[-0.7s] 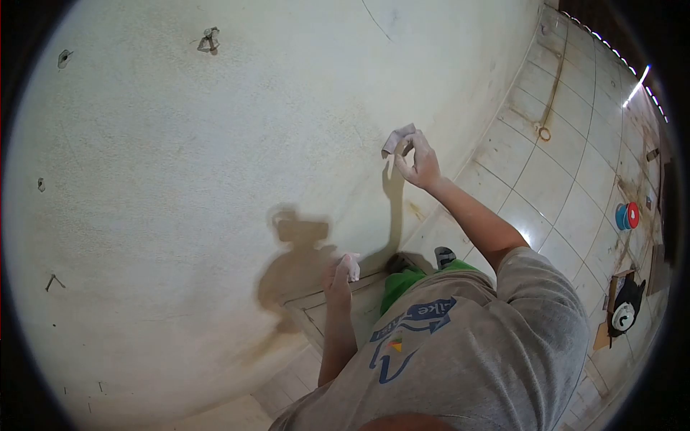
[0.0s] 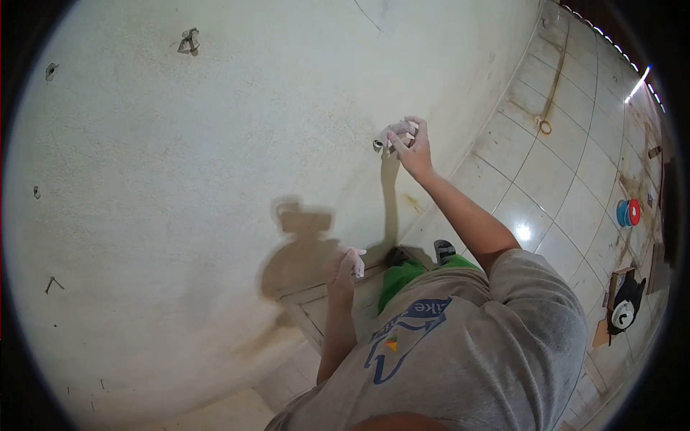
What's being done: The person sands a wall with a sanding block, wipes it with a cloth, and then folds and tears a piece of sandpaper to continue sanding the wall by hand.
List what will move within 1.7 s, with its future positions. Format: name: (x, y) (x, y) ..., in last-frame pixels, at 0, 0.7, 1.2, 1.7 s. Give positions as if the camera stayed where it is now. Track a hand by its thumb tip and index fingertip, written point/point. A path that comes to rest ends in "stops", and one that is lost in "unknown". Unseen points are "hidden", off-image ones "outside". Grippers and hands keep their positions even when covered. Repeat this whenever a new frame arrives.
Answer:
grey strip of sandpaper: (396, 133) (389, 128) (398, 117) (359, 198)
small whitish folded sandpaper piece: (358, 264) (355, 265) (351, 257) (327, 224)
left hand: (351, 251)/(360, 255) (347, 252)/(358, 255) (343, 249)/(353, 253) (316, 211)/(319, 206)
right hand: (391, 135)/(406, 119) (388, 130)/(408, 112) (400, 116)/(418, 116) (360, 199)/(374, 178)

